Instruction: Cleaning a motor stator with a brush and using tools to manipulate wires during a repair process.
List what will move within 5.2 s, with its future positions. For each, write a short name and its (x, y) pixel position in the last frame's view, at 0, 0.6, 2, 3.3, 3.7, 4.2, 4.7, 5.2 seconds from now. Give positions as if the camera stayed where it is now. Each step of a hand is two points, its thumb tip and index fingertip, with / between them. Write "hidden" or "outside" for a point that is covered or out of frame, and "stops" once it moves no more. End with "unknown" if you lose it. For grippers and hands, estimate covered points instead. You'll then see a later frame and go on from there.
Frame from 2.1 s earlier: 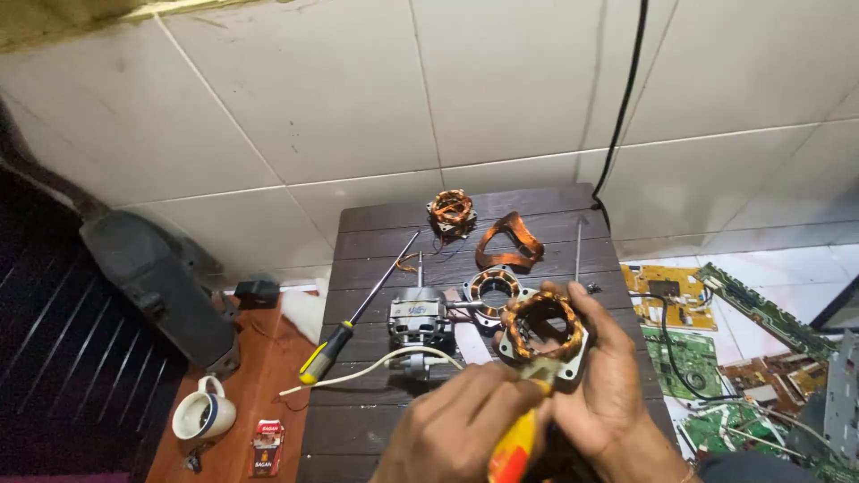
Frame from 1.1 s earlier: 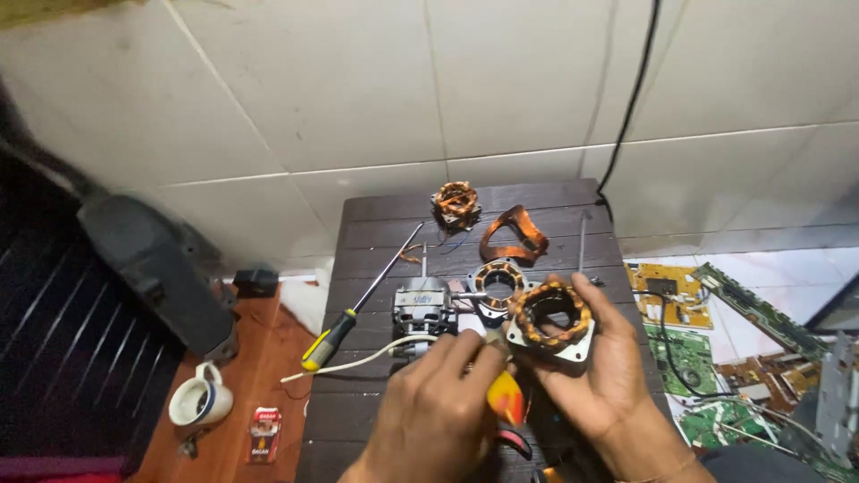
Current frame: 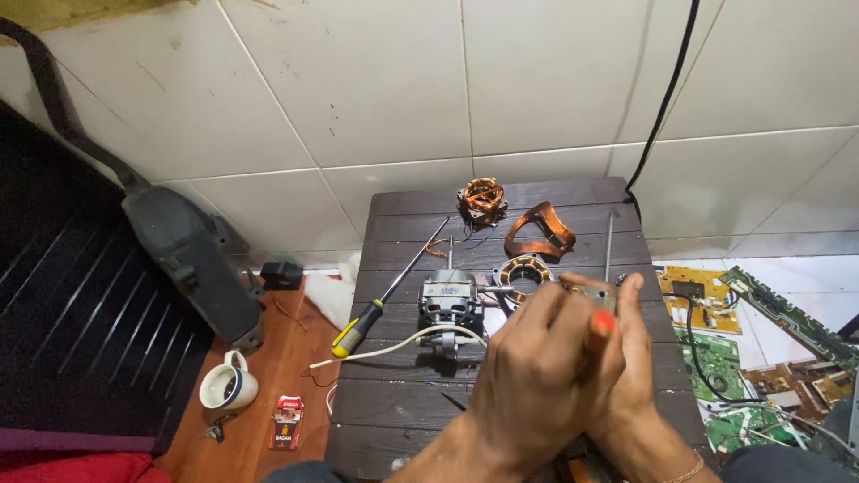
square motor stator with copper windings: (588, 294) (548, 347) (553, 348) (571, 310) (576, 316) (597, 292) (597, 288) (604, 293)
yellow-handled paintbrush: (599, 330) (460, 257) (492, 304) (496, 327) (462, 314) (484, 326) (493, 390) (493, 390)
yellow and black screwdriver: (366, 319) (366, 319) (366, 319) (366, 319) (366, 319) (366, 319) (366, 319) (377, 297)
left hand: (616, 327)/(589, 332) (496, 254)/(489, 255) (501, 289)/(497, 288) (532, 332)/(537, 321) (476, 303)/(483, 295) (473, 360)/(460, 354) (461, 305)/(454, 307) (374, 305)/(370, 299)
right hand: (639, 274)/(565, 278) (616, 292)/(540, 295) (609, 291)/(547, 295) (599, 269)/(559, 292) (600, 278)/(546, 285) (636, 255)/(594, 261) (656, 250)/(573, 264) (658, 247)/(578, 274)

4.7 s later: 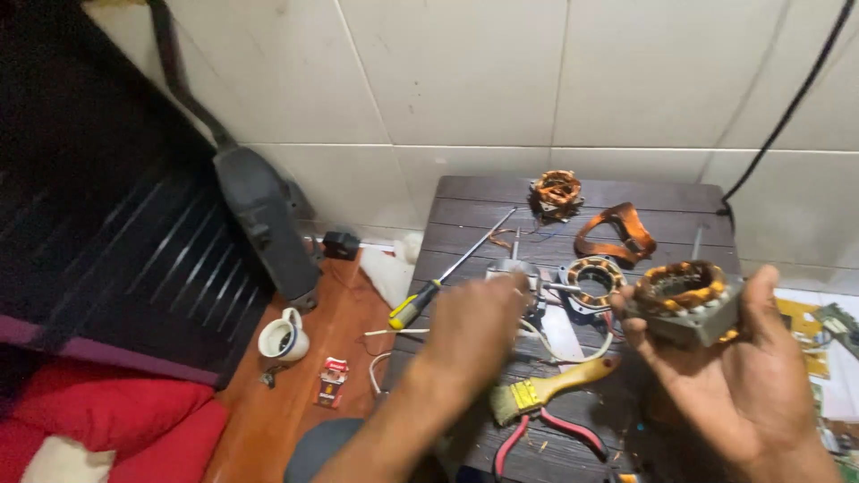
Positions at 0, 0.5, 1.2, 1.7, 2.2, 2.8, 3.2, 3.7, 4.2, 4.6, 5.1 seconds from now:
square motor stator with copper windings: (685, 301) (689, 307) (711, 310) (699, 314) (700, 311) (712, 308) (710, 306) (708, 308) (729, 307) (724, 307) (691, 311)
yellow-handled paintbrush: (548, 388) (548, 388) (548, 388) (548, 388) (562, 359) (580, 342) (580, 313) stops
red-handled needle-nose pliers: (533, 415) (533, 415) (533, 415) (533, 415) (543, 375) (525, 362) (535, 346) (543, 327) (526, 324) (530, 379) (595, 414)
yellow and black screwdriver: (423, 297) (434, 279) (458, 309) stops
left hand: (525, 298)/(516, 299) (430, 286)/(426, 280) (519, 313)/(510, 310) (519, 475)/(487, 446) (526, 410)/(513, 384) (498, 377)/(486, 398) (511, 355)/(514, 354) (523, 313)/(502, 344) (520, 298)/(526, 316) (544, 331)/(543, 332) (600, 382)/(631, 382)
right hand: (766, 268)/(658, 272) (765, 266)/(661, 283) (776, 272)/(669, 283) (758, 275)/(657, 288) (761, 270)/(652, 285) (781, 271)/(653, 277) (782, 271)/(650, 270) (777, 272)/(649, 273) (800, 272)/(672, 271) (797, 270)/(661, 271) (755, 276)/(633, 278)

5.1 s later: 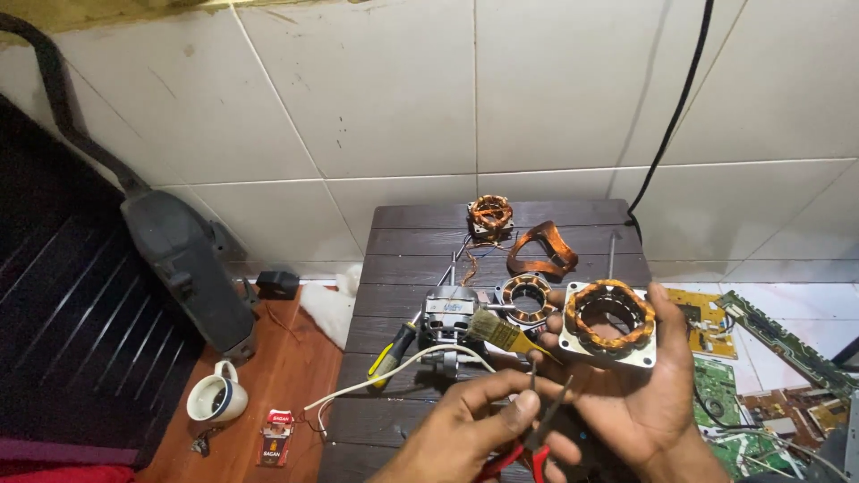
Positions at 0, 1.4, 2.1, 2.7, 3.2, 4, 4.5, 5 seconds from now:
square motor stator with copper windings: (609, 323) (597, 330) (584, 340) (597, 347) (596, 355) (594, 351) (585, 349) (579, 351)
red-handled needle-nose pliers: (533, 439) (517, 397) (521, 404) (533, 429) (511, 422) (538, 422) (522, 414) (519, 413)
left hand: (535, 405)/(564, 399) (534, 400)/(528, 389) (528, 409)/(518, 411) (550, 418)/(536, 417) (529, 400)/(517, 405) (553, 418)/(542, 419) (537, 396)/(530, 402) (534, 401)/(527, 406)
right hand: (656, 286)/(558, 296) (645, 291)/(549, 304) (633, 298)/(537, 312) (650, 306)/(546, 320) (646, 307)/(561, 334) (644, 309)/(542, 307) (631, 307)/(535, 312) (621, 307)/(540, 321)

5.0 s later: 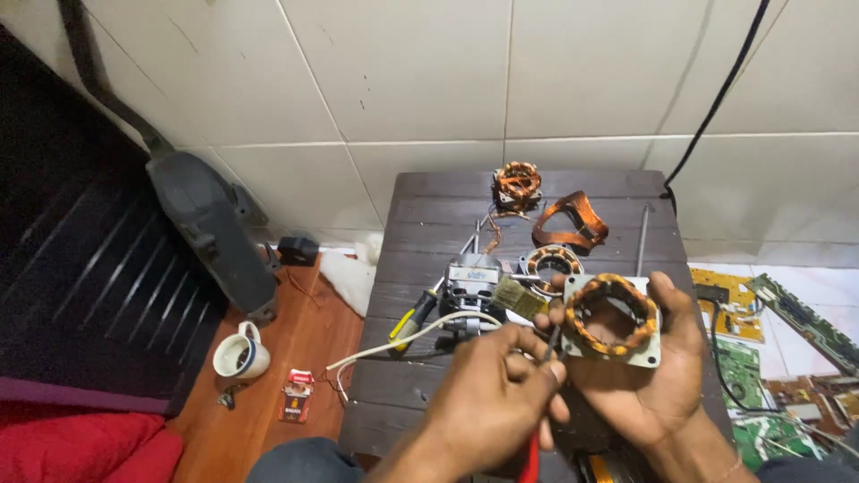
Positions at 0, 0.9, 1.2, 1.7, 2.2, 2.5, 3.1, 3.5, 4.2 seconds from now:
square motor stator with copper windings: (612, 319) (629, 302) (625, 304) (623, 309) (627, 308) (630, 310) (615, 311) stops
red-handled needle-nose pliers: (545, 378) (552, 361) (523, 355) (532, 337) (484, 344) (478, 336) (472, 339) stops
left hand: (562, 367)/(554, 372) (571, 359)/(562, 338) (552, 353)/(558, 336) (560, 332)/(560, 323) (573, 332)/(570, 335) (565, 324)/(557, 333) (567, 340)/(562, 341) (557, 336)/(554, 336) (565, 335)/(558, 334)
right hand: (662, 275)/(572, 287) (684, 266)/(595, 277) (679, 268)/(602, 273) (677, 280)/(611, 274) (681, 283)/(623, 276) (683, 284)/(615, 282) (668, 283)/(600, 273) (670, 284)/(587, 273) (672, 283)/(607, 272)

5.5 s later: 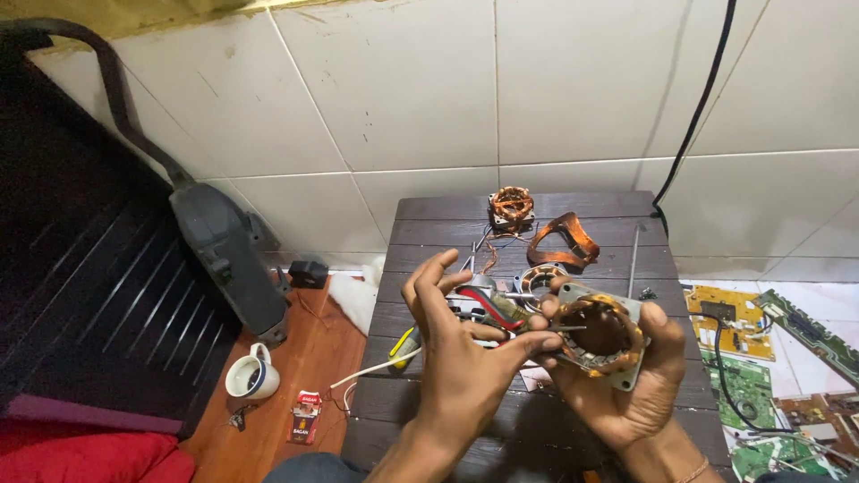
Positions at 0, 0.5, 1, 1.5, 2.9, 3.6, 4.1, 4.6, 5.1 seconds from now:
square motor stator with copper windings: (599, 335) (611, 332) (601, 328) (633, 313) (619, 315) (609, 314) (616, 322) stops
red-handled needle-nose pliers: (515, 329) (531, 324) (536, 328) (525, 337) (520, 363) (527, 370) (526, 372) (522, 368) (531, 380)
left hand: (559, 337)/(454, 255) (560, 328)/(547, 354) (563, 345)/(521, 346) (566, 341)/(543, 346) (564, 340)/(565, 366) (571, 350)/(552, 348) (562, 348)/(548, 354) (556, 345)/(543, 351) (570, 359)/(555, 364)
right hand: (651, 307)/(558, 286) (667, 304)/(577, 304) (653, 303)/(571, 285) (690, 285)/(601, 272) (670, 283)/(578, 266) (647, 288)/(586, 268) (658, 302)/(612, 276) (663, 306)/(616, 278) (665, 307)/(617, 282)

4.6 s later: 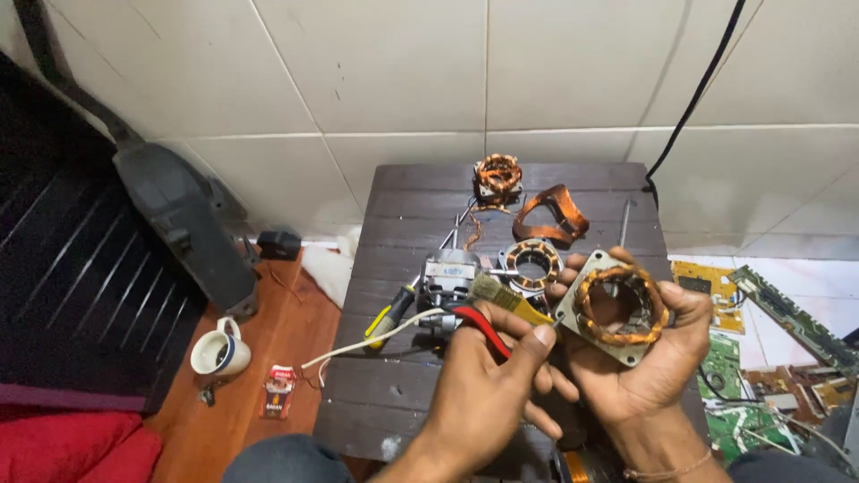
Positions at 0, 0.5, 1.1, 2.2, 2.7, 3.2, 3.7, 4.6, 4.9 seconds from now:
square motor stator with copper windings: (616, 307) (616, 311) (618, 309) (621, 309) (618, 308) (616, 313) (640, 306) (622, 311) (621, 312)
red-handled needle-nose pliers: (510, 354) (519, 366) (521, 366) (524, 368) (545, 390) (558, 399) (580, 437) (576, 421) (579, 429)
left hand: (548, 329)/(532, 335) (562, 344)/(545, 348) (565, 343)/(551, 351) (570, 345)/(550, 352) (557, 348)/(558, 343) (519, 350)/(542, 345) (580, 354)/(580, 353) (552, 347)/(558, 354) (555, 352)/(559, 373)
right hand: (664, 288)/(614, 257) (668, 289)/(616, 261) (670, 285)/(616, 258) (672, 283)/(618, 255) (669, 280)/(613, 254) (664, 284)/(608, 258) (690, 275)/(633, 250) (669, 282)/(616, 255) (668, 284)/(614, 257)

